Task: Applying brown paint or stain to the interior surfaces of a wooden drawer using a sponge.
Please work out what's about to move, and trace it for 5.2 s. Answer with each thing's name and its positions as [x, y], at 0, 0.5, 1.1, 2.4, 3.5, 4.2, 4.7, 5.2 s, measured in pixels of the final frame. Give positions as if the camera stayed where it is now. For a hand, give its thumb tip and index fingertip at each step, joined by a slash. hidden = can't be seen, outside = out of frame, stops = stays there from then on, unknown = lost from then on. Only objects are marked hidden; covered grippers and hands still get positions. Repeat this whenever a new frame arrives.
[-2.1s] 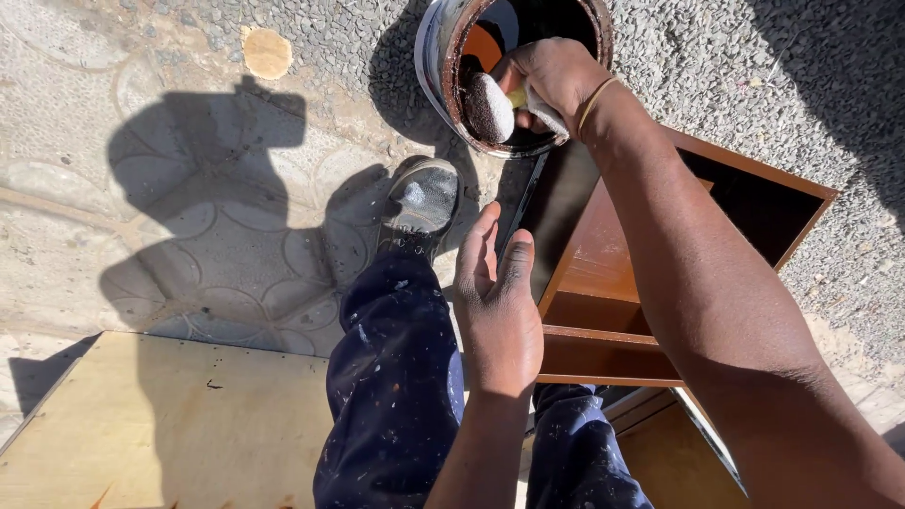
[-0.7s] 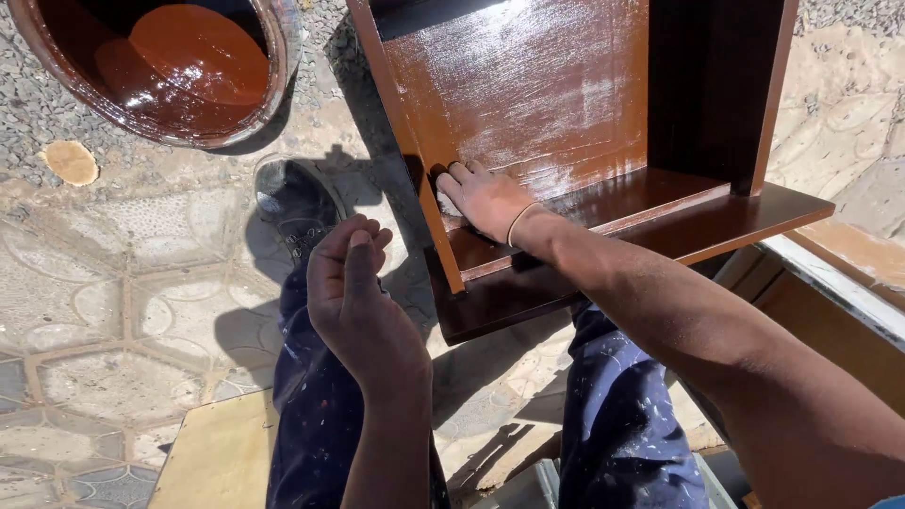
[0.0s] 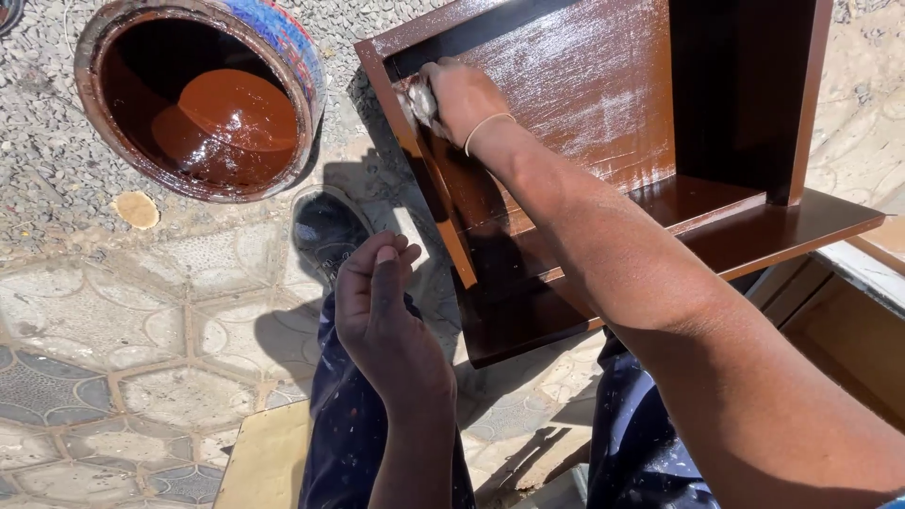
cloth-wrapped sponge pad: [423, 99] [446, 144] [455, 194] [440, 70] [569, 184] [239, 192] [242, 148] [245, 116]
left hand: [384, 257]/[389, 239] [407, 244]/[412, 230] [395, 240]/[405, 226] [391, 252]/[406, 240] [407, 257]/[417, 241] [271, 292]/[286, 254] [244, 302]/[268, 259] [209, 309]/[230, 274]
right hand: [449, 124]/[427, 82] [459, 160]/[462, 135] [464, 210]/[474, 203] [460, 100]/[451, 73] [567, 189]/[569, 175] [245, 212]/[231, 173] [256, 58]/[268, 46] [225, 87]/[232, 99]

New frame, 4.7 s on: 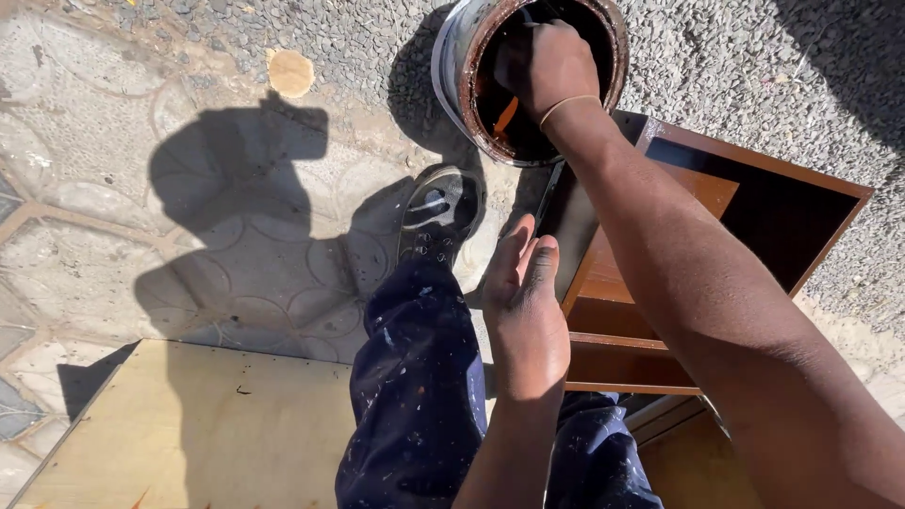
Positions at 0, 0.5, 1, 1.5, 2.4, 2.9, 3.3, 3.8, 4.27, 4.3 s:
cloth-wrapped sponge pad: [546, 123] [514, 92] [526, 122] [572, 169] [529, 274] [620, 283] [534, 274] [661, 291] [543, 260] [558, 261]
left hand: [542, 244]/[529, 217] [517, 233]/[510, 212] [526, 234]/[527, 217] [499, 239]/[511, 217] [613, 277]/[609, 265] [649, 277]/[642, 265] [638, 279]/[628, 267] [657, 284]/[646, 272] [684, 280]/[669, 268] [681, 280]/[667, 268]
right hand: [526, 56]/[530, 53] [518, 63]/[523, 77] [550, 101]/[534, 121] [574, 142]/[546, 148] [526, 286]/[527, 267] [619, 300]/[616, 302] [540, 290]/[543, 282] [675, 297]/[659, 294] [553, 273]/[549, 265] [562, 273]/[558, 266]

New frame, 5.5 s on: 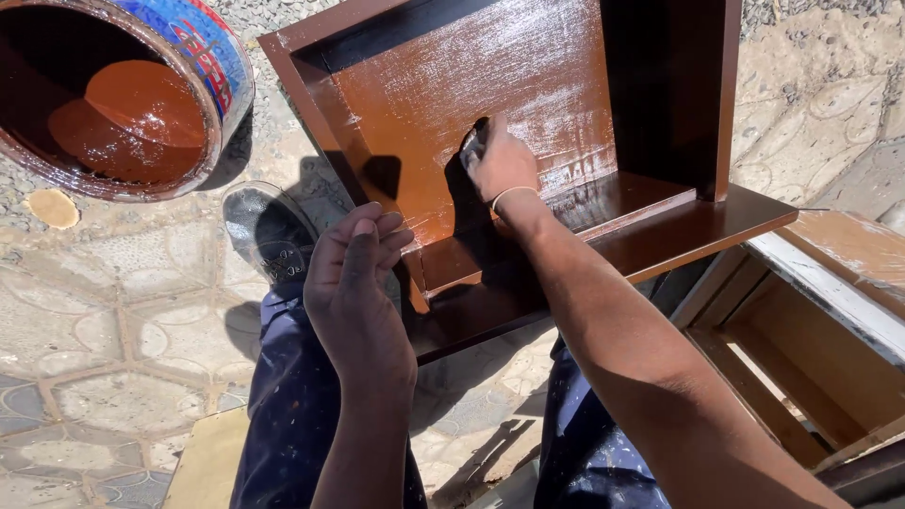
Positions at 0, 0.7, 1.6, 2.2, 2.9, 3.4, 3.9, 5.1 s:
cloth-wrapped sponge pad: [472, 146] [489, 185] [104, 76] [133, 101] [158, 136] [127, 152] [454, 163] [362, 144]
left hand: [363, 227]/[377, 210] [295, 253]/[312, 232] [50, 327]/[104, 271] [32, 324]/[72, 288] [30, 331]/[48, 299] [32, 330]/[42, 306] [320, 241]/[321, 216] [381, 198]/[359, 180]
right hand: [478, 159]/[488, 139] [489, 177]/[491, 168] [118, 91]/[102, 62] [120, 60]/[118, 62] [167, 113]/[153, 130] [108, 128]/[118, 134] [470, 162]/[451, 149] [377, 152]/[368, 151]

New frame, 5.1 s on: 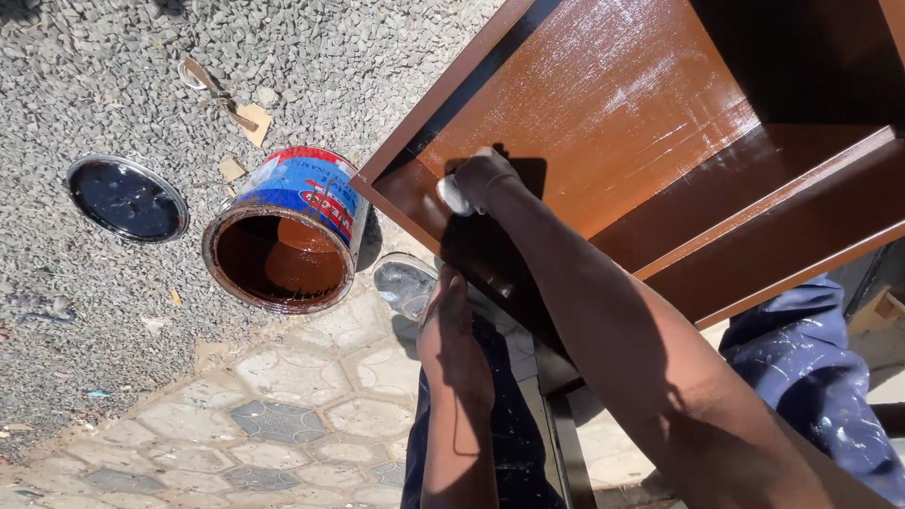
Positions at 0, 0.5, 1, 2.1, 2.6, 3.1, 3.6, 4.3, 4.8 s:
cloth-wrapped sponge pad: [455, 194] [522, 258] [540, 306] [426, 192] [402, 246] [525, 280] [534, 313] [550, 295] [466, 214]
left hand: [456, 278]/[443, 255] [446, 316]/[449, 274] [442, 289]/[445, 268] [441, 294]/[446, 270] [397, 298]/[449, 262] [399, 296]/[445, 268] [395, 295]/[443, 268] [399, 297]/[447, 266] [351, 361]/[401, 306]
right hand: [469, 197]/[463, 197] [513, 234]/[513, 242] [571, 319]/[569, 306] [417, 171]/[418, 186] [401, 233]/[392, 227] [526, 267]/[529, 273] [526, 274]/[528, 284] [554, 284]/[560, 296] [479, 188]/[478, 204]

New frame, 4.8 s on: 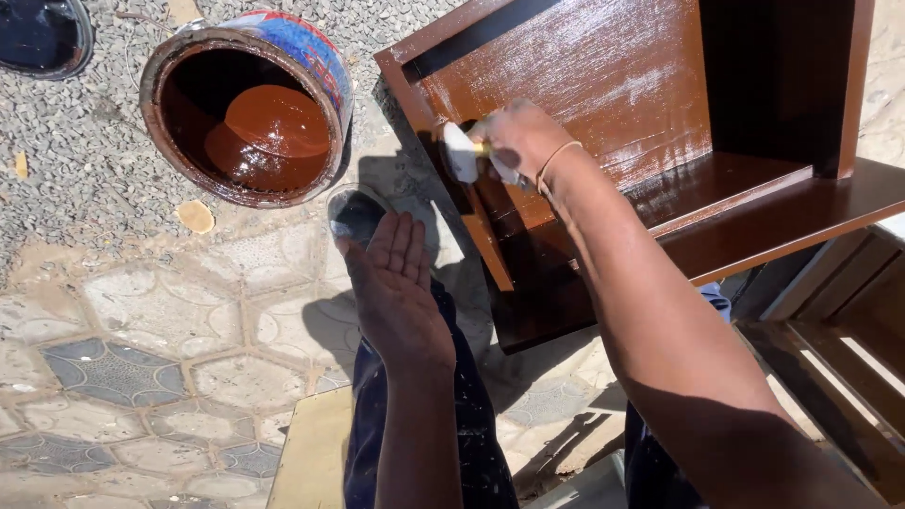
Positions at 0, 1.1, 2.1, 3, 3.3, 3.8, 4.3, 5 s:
cloth-wrapped sponge pad: [462, 151] hidden [536, 285] [518, 201] [521, 204] [273, 140] [269, 52] [285, 136]
left hand: [337, 249]/[389, 216] [277, 319]/[332, 257] [282, 310]/[342, 264] [210, 312]/[283, 253] [205, 308]/[274, 249] [212, 318]/[277, 253] [201, 326]/[261, 266] [178, 335]/[229, 276]

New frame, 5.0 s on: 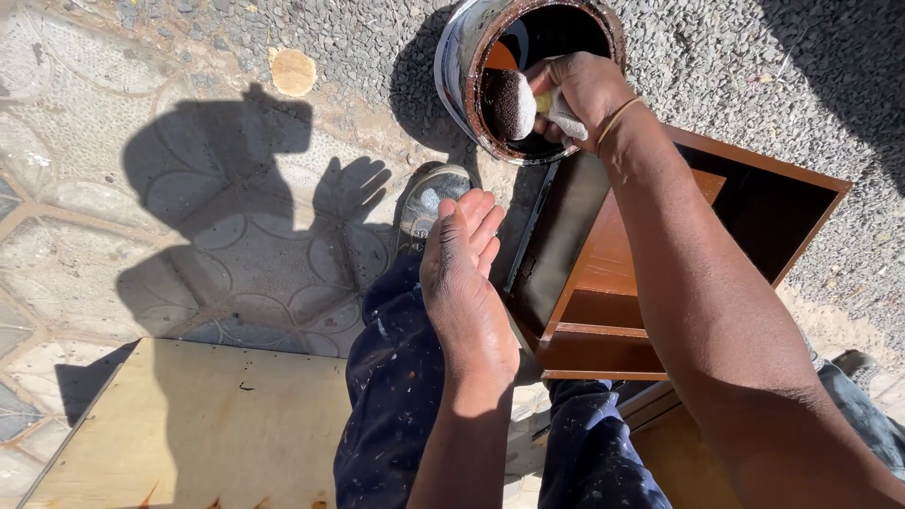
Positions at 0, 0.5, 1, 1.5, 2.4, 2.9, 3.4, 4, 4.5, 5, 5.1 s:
cloth-wrapped sponge pad: [515, 105] [506, 83] [499, 59] [506, 91] [509, 111] [601, 192] [643, 302] [698, 352] [706, 331] [692, 316] [691, 317]
left hand: [441, 212]/[484, 189] [476, 213]/[504, 193] [484, 210]/[514, 192] [468, 213]/[500, 192] [468, 216]/[505, 194] [520, 228]/[544, 213] [657, 270]/[643, 268] [646, 296]/[638, 286] [654, 292]/[644, 281] stops
right hand: [542, 88]/[530, 93] [529, 73]/[519, 71] [518, 77]/[523, 46] [534, 77]/[543, 76] [524, 88]/[515, 97] [615, 167]/[600, 166] [663, 303]/[646, 287] [705, 349]/[702, 342] [708, 339]/[704, 318] [697, 319]/[692, 298] [694, 317]/[693, 297]

